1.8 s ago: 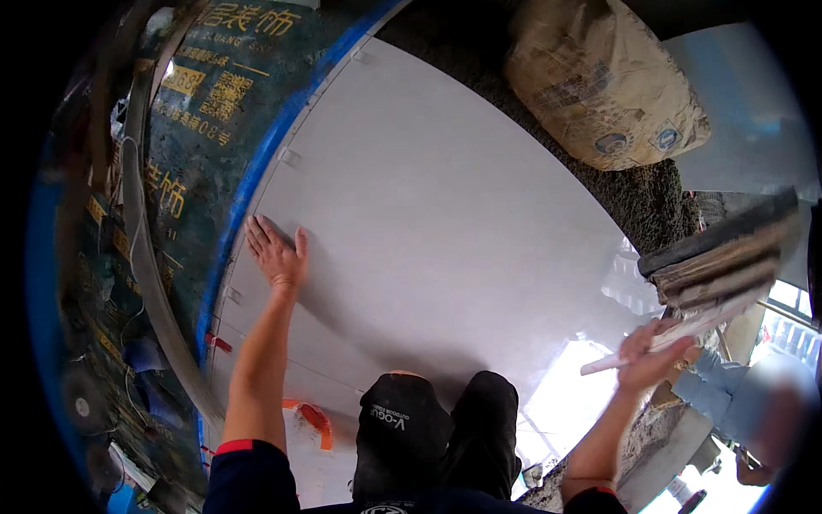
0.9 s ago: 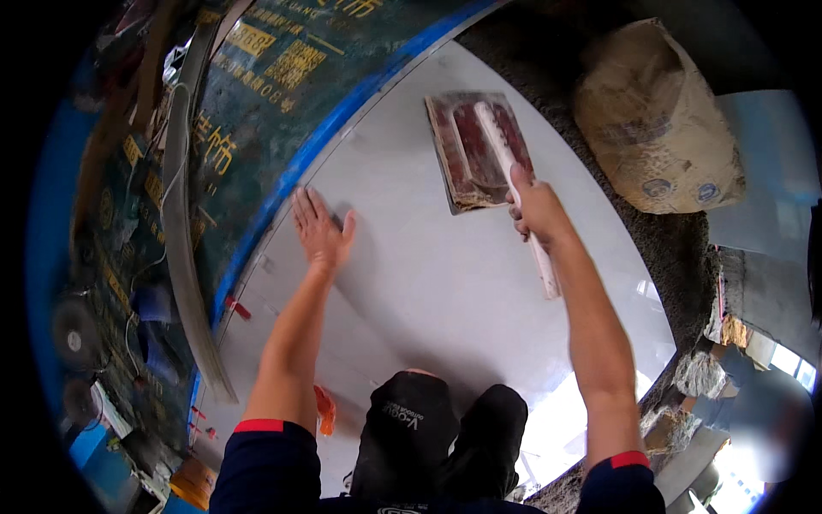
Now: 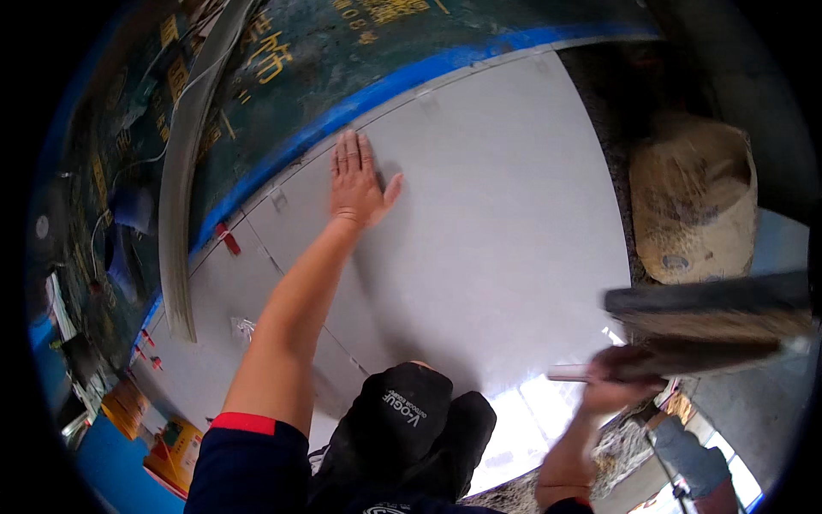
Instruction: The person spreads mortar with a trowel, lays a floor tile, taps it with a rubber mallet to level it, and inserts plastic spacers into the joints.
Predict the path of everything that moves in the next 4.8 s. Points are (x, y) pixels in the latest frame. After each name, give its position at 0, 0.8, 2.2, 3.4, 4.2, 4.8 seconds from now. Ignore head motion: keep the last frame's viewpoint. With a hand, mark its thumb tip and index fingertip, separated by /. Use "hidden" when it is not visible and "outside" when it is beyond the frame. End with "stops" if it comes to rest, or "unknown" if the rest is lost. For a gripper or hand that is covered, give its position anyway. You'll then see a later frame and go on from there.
red rubber tile beater with white handle: (706, 328) (481, 184) (491, 320) (342, 260) (362, 375) (408, 273)
left hand: (395, 174)/(360, 136) (394, 167)/(368, 131) (345, 296)/(316, 259) (350, 313)/(310, 278) unknown
right hand: (648, 361)/(632, 339) (500, 221)/(496, 253) (528, 387)/(510, 392) (399, 289)/(417, 314) (440, 477)/(434, 429) (432, 304)/(440, 318)

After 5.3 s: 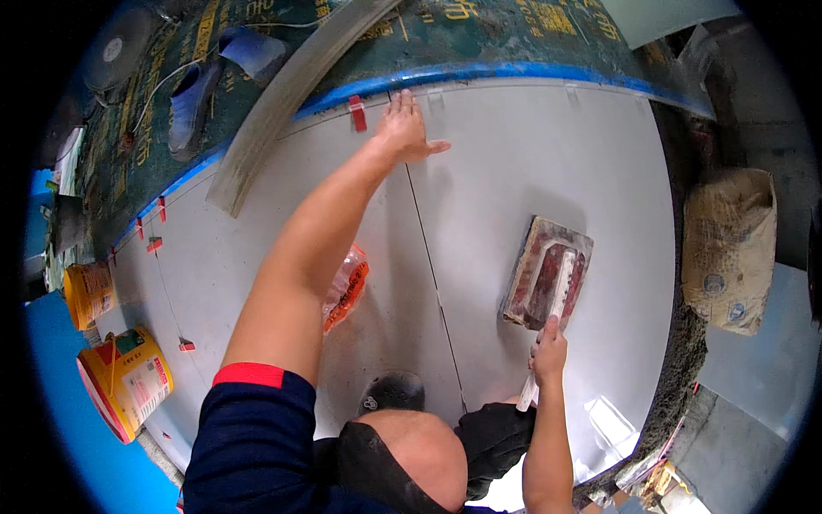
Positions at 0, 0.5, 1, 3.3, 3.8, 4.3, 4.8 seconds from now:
red rubber tile beater with white handle: (548, 275) (567, 262) (552, 300) (622, 236) (653, 233) (735, 227) (749, 176)
left hand: (444, 145)/(411, 98) (439, 241)/(432, 177) (437, 243)/(430, 180) (557, 135)/(538, 97) (557, 133)/(543, 96) unknown
right hand: (555, 317)/(542, 341) (596, 303)/(577, 327) (580, 342)/(583, 349) (625, 280)/(608, 304) (648, 278)/(633, 291) (696, 279)/(692, 277) (743, 228)/(722, 237)

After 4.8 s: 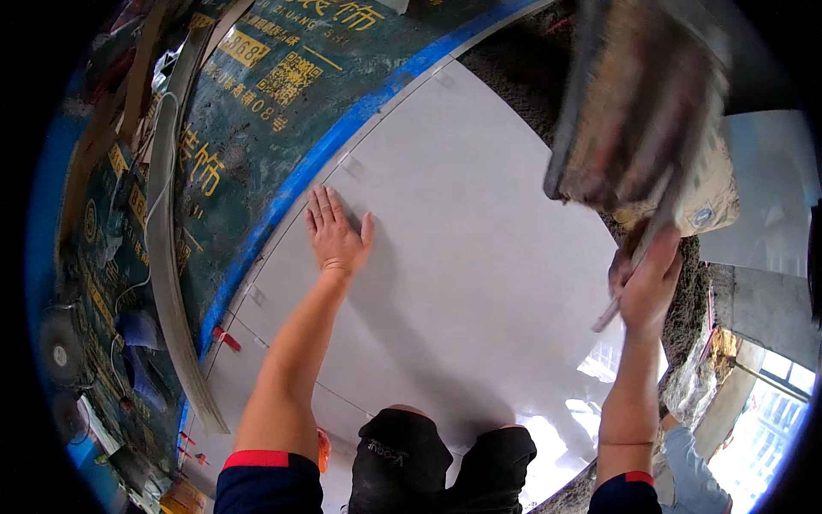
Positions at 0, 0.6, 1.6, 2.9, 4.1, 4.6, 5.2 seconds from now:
red rubber tile beater with white handle: (638, 109) (485, 214) (455, 180) (524, 311) (567, 364) (632, 479) (543, 415)
left hand: (366, 215)/(325, 189) (372, 212)/(332, 184) (375, 213)/(335, 184) (377, 210)/(338, 181) (415, 313)/(388, 275) (426, 427)/(454, 392) (434, 404)/(457, 371)
right hand: (649, 221)/(619, 236) (497, 247)/(492, 278) (473, 207)/(480, 236) (549, 359)/(544, 369) (571, 374)/(552, 384) (640, 472)/(625, 467) (535, 436)/(518, 436)

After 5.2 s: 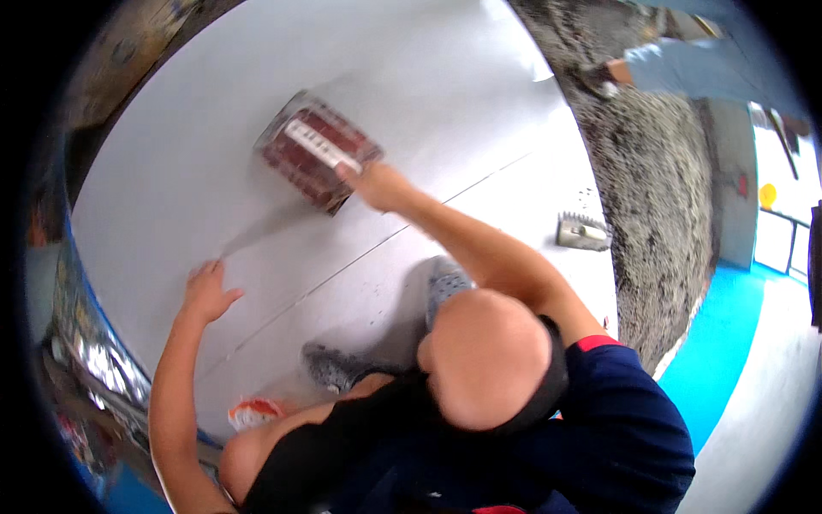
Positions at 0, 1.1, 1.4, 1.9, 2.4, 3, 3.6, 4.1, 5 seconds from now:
red rubber tile beater with white handle: (319, 150) (389, 63) outside (403, 21) outside outside (381, 20) (533, 50) (560, 63)
left hand: (245, 291)/(226, 252) (268, 94)/(230, 114) (265, 83)/(227, 113) (270, 84)/(229, 104) (264, 85)/(223, 105) unknown
right hand: (346, 169)/(372, 186) (416, 75)/(422, 115) outside/(478, 4) (421, 24)/(423, 58) outside outside (403, 15)/(406, 48) (541, 71)/(520, 95) (593, 82)/(572, 112)

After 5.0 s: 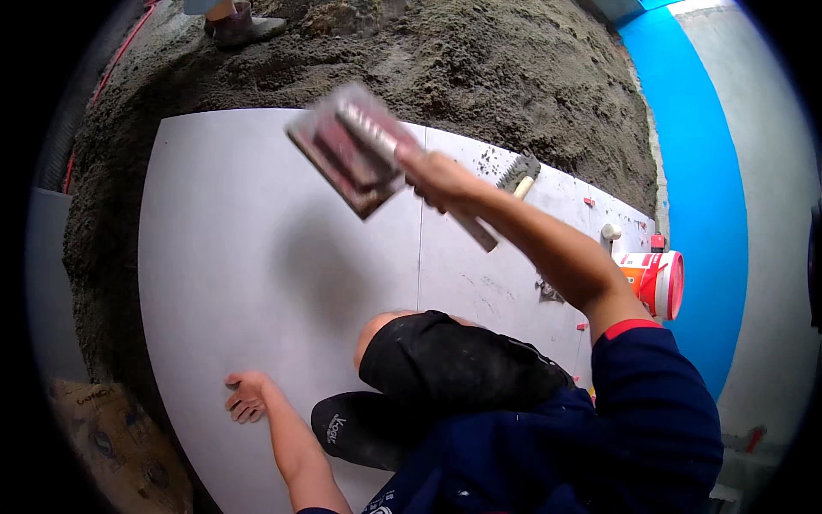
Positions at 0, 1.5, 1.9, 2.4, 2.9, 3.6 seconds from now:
red rubber tile beater with white handle: (356, 149) (193, 129) (171, 173) (312, 236) (296, 249) (286, 228)
left hand: (224, 380)/(225, 409) (236, 370)/(232, 402) (228, 377)/(225, 407) (222, 375)/(218, 405) (217, 367)/(207, 393) (400, 329)/(340, 327)
right hand: (400, 146)/(415, 188) (225, 163)/(251, 171) (216, 156)/(262, 185) (341, 254)/(360, 268) (391, 209)/(416, 178) (324, 242)/(339, 255)

